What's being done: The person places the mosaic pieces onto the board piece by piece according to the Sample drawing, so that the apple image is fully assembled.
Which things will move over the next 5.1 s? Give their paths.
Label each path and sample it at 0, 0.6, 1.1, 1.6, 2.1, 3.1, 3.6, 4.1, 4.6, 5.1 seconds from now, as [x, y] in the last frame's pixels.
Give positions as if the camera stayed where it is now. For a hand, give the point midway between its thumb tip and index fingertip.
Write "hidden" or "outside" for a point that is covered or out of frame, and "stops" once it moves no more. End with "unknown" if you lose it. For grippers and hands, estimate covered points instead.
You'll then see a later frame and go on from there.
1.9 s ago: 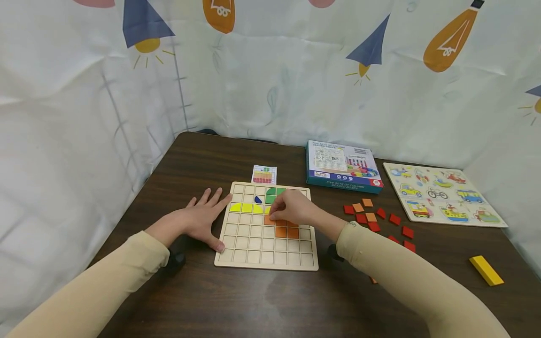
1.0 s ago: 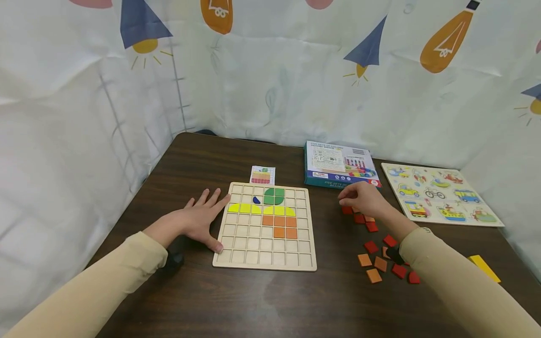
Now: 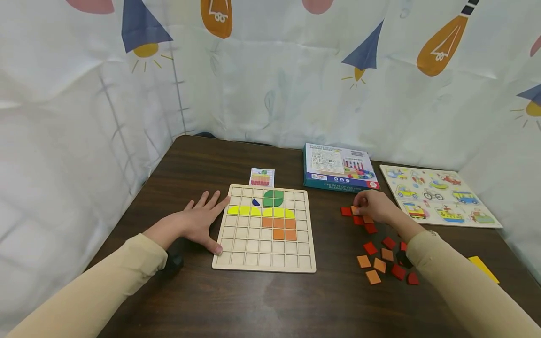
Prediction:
orange square tile: [356, 209] [354, 207] [312, 210] [274, 226] [267, 233] stops
right hand: [348, 211] [348, 209] [307, 209] [267, 226] [257, 233] [272, 233] [270, 234] [305, 211] [352, 200] [358, 205]

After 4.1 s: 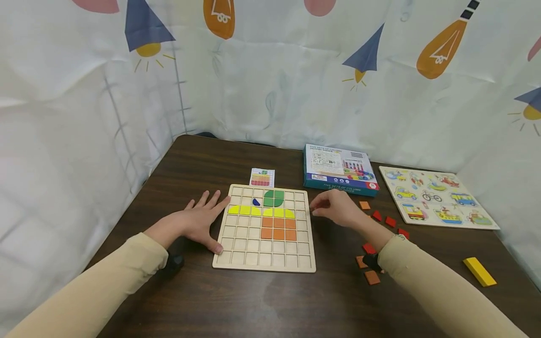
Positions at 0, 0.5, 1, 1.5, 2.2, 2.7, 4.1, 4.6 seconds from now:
orange square tile: [364, 205] [364, 205] [365, 205] [363, 204] [283, 212] [257, 220] stops
right hand: [306, 211] [352, 201] [358, 206] [355, 206] [277, 211] [249, 219] [262, 215] [320, 211]

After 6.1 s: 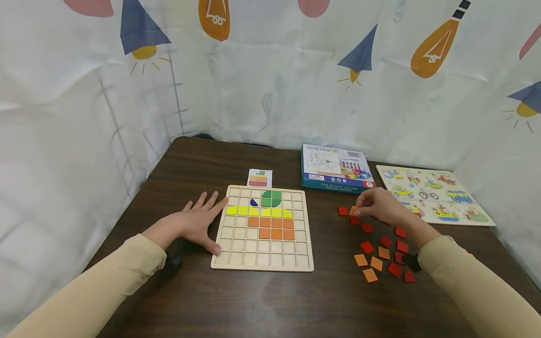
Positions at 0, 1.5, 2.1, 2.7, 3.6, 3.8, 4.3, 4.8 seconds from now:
orange square tile: [354, 211] [252, 233] stops
orange square tile: [360, 260] [360, 260] [360, 260] [360, 260] [360, 259] [361, 260] [330, 233] [277, 213]
right hand: [348, 214] [244, 234] [256, 230] [330, 236] [354, 264] [354, 264] [325, 234] [271, 215]

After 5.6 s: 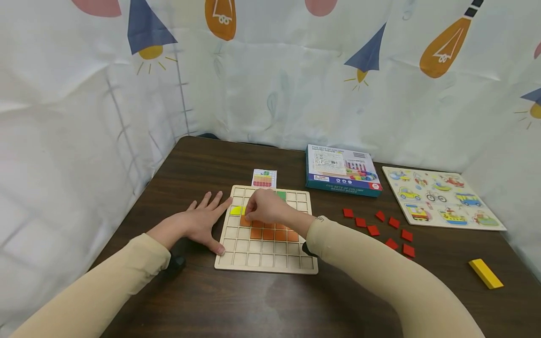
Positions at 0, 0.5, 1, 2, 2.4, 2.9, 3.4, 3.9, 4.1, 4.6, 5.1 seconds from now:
orange square tile: [389, 257] [389, 257] [389, 257] [389, 257] [389, 257] [389, 256] [372, 242] [299, 221] [279, 220] [245, 227] [243, 232]
right hand: [236, 221] [236, 221] [247, 219] [375, 240] [381, 258] [384, 261] [364, 245] [291, 226] [269, 223] [235, 231] [234, 236]

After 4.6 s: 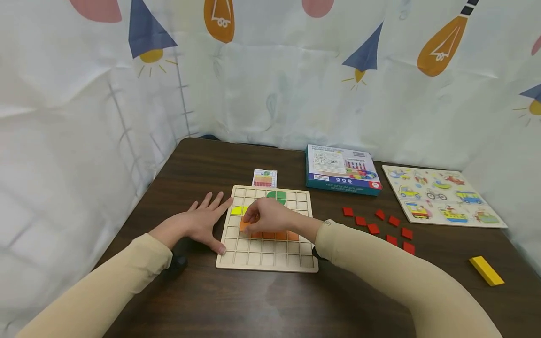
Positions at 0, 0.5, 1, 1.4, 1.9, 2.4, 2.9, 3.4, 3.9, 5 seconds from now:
orange square tile: [382, 265] [382, 265] [382, 265] [382, 265] [382, 265] [382, 265] [382, 265] [373, 252] [308, 230] [236, 220]
right hand: [236, 230] [235, 236] [235, 236] [265, 227] [344, 240] [376, 269] [377, 271] [367, 259] [303, 234] [228, 223]

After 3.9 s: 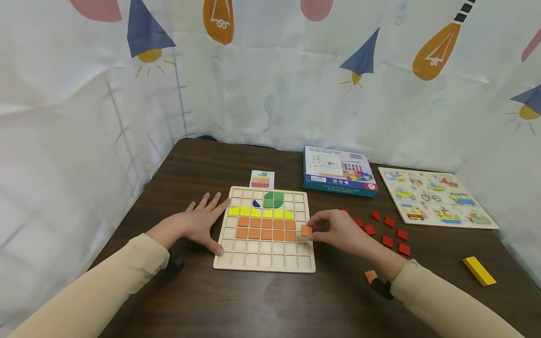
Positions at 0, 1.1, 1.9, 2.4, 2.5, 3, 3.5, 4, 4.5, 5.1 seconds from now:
orange square tile: [306, 230] [234, 220] stops
orange square tile: [370, 276] [370, 276] [370, 276] [370, 276] [370, 276] [370, 276] [370, 275] [348, 253] [290, 227] [244, 223]
right hand: [301, 234] [226, 224] [232, 221] [302, 226] [316, 231] [358, 272] [361, 283] [338, 257] [281, 232] [233, 227]

